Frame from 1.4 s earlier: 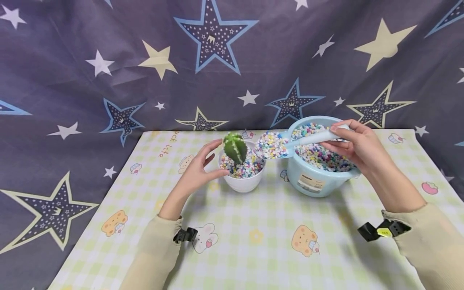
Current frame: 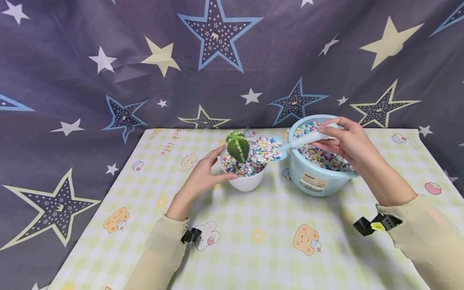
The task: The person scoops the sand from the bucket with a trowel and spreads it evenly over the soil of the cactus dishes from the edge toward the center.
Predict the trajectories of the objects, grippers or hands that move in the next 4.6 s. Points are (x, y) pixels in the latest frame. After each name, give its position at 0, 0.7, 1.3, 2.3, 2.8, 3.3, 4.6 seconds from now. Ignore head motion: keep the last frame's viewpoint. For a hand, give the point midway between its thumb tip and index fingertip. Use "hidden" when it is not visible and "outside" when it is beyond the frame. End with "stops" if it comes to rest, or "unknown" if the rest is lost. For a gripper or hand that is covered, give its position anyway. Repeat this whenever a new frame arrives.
light blue plastic trowel: (293, 144) (291, 145) (291, 145) (288, 144) (288, 146) (286, 147) (283, 149)
right hand: (314, 127) (310, 127) (309, 127) (305, 126) (304, 127) (302, 128) (299, 132)

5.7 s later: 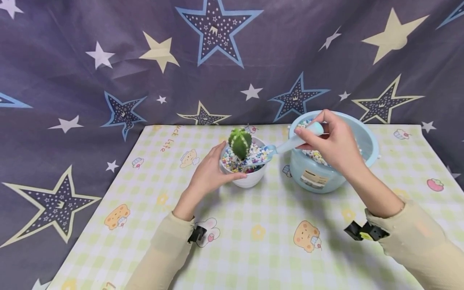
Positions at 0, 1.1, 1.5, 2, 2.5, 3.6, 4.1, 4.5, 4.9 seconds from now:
light blue plastic trowel: (281, 148) (276, 148) (274, 148) (271, 149) (270, 149) (274, 149) (283, 147) (290, 144) (290, 141)
right hand: (296, 131) (287, 130) (283, 132) (278, 134) (277, 132) (284, 129) (295, 124) (303, 123) (303, 126)

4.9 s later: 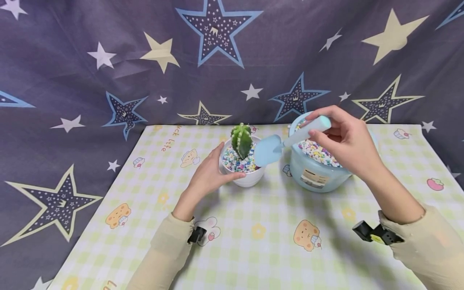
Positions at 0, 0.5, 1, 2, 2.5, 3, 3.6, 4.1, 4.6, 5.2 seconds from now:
light blue plastic trowel: (289, 141) (300, 136) (317, 133) (358, 130) (368, 133) (375, 136) (381, 139) (381, 141) (375, 146) (366, 148)
left hand: (227, 156) (229, 153) (234, 136) (278, 130) (303, 139) (305, 142) (300, 143) (296, 143) stops
right hand: (303, 126) (318, 122) (339, 121) (390, 119) (400, 123) (408, 126) (416, 127) (416, 123) (403, 131) (387, 139)

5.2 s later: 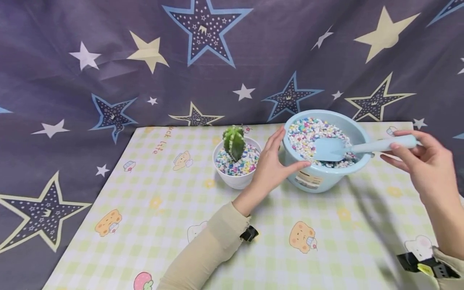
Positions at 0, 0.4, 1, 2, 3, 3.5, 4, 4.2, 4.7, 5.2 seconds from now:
light blue plastic trowel: (360, 148) (352, 149) (350, 150) (352, 149) (361, 147) (354, 146) (344, 144) (339, 143) (327, 140) (314, 140)
left hand: (289, 144) (289, 144) (289, 144) (289, 144) (287, 145) (285, 152) (279, 164) (270, 167) (238, 174) (206, 151)
right hand: (381, 139) (374, 141) (368, 145) (379, 148) (391, 148) (384, 147) (375, 144) (372, 142) (359, 137) (346, 134)

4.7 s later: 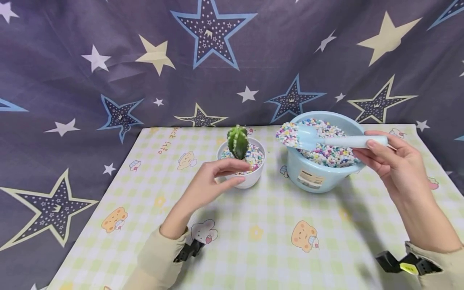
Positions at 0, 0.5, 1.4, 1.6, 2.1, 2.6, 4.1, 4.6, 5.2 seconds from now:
light blue plastic trowel: (328, 141) (315, 140) (301, 142) (298, 143) (291, 146) (289, 147) (280, 153) (274, 153) (266, 152)
left hand: (241, 173) (211, 151) (225, 157) (225, 157) (225, 157) (225, 159) (227, 160) (225, 161) (222, 161)
right hand: (360, 138) (347, 135) (327, 133) (323, 132) (313, 133) (310, 133) (299, 139) (292, 140) (282, 136)

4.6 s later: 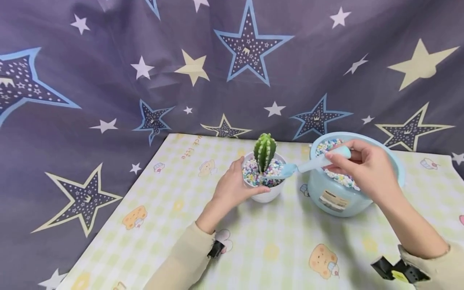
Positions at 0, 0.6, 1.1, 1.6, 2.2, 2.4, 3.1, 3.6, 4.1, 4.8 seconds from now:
light blue plastic trowel: (303, 167) (295, 165) (290, 162) (286, 161) (315, 153) (325, 150) (386, 143) (420, 144) (395, 147) (395, 154)
left hand: (250, 171) (247, 170) (250, 168) (252, 170) (248, 162) (247, 152) (315, 155) (323, 161) stops
right hand: (322, 155) (312, 150) (305, 149) (298, 146) (333, 133) (347, 130) (425, 125) (451, 112) (410, 118) (410, 132)

